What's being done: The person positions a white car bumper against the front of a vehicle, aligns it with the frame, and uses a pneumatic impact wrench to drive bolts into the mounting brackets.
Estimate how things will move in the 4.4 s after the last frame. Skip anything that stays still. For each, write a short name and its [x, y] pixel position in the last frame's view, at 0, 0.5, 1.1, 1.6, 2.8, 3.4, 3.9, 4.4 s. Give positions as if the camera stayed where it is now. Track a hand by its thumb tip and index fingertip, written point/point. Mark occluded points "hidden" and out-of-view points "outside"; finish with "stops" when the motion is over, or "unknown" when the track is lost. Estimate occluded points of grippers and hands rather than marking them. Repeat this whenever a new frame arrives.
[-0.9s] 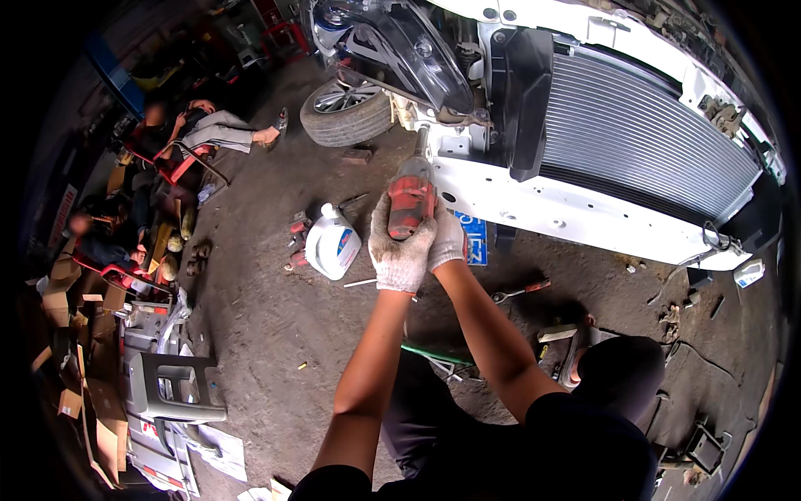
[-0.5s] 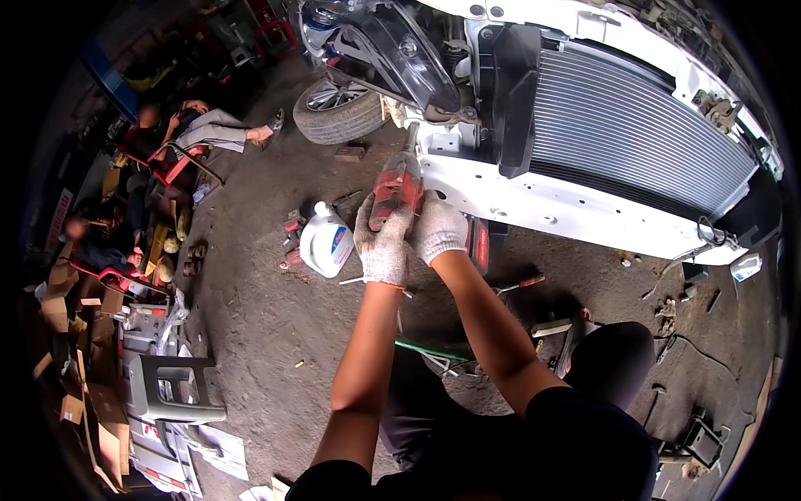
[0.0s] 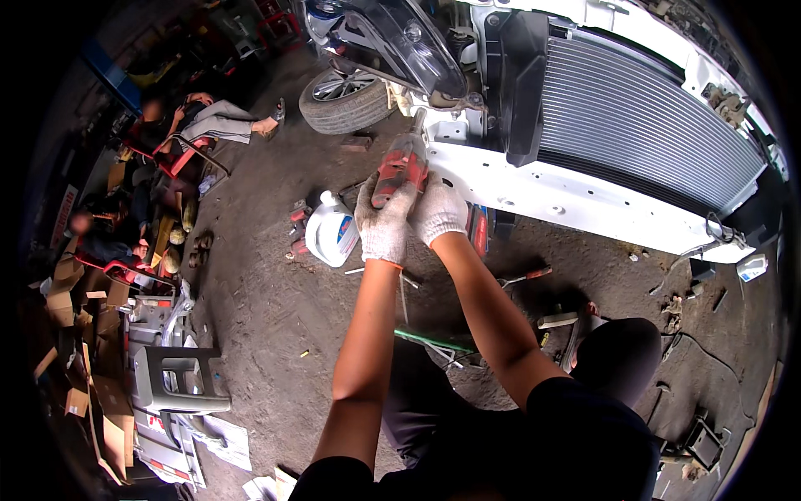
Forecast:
red and grey impact wrench: [400, 170] [409, 248] [434, 281] [444, 291] [506, 306] stops
left hand: [408, 185]/[386, 171] [424, 274]/[402, 253] [449, 295]/[423, 288] [457, 297]/[429, 276] outside/[380, 497] [588, 449]/[570, 445] outside outside
right hand: [409, 197]/[427, 183] [423, 249]/[413, 247] [489, 321]/[493, 312] [658, 182]/[668, 186] outside [745, 412]/[747, 407] [705, 483]/[698, 488] [752, 343]/[748, 352]

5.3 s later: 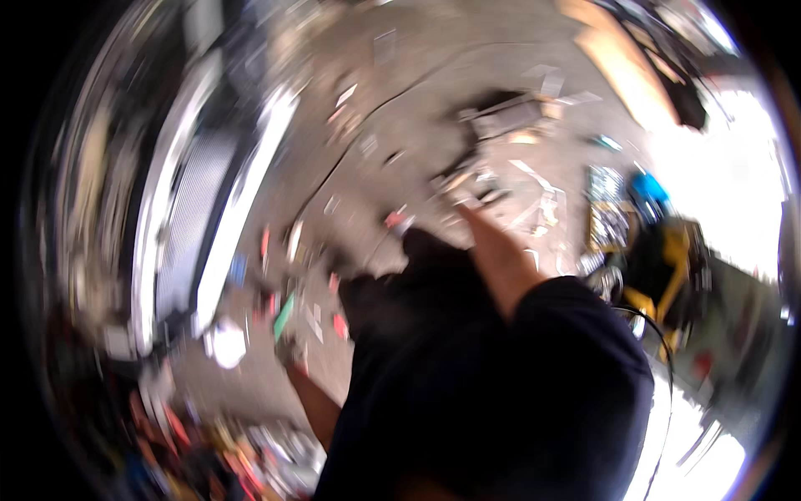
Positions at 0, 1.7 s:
left hand: [282, 323]/[287, 322] [392, 27]/[384, 34]
right hand: [417, 204]/[420, 205] [509, 179]/[509, 182]

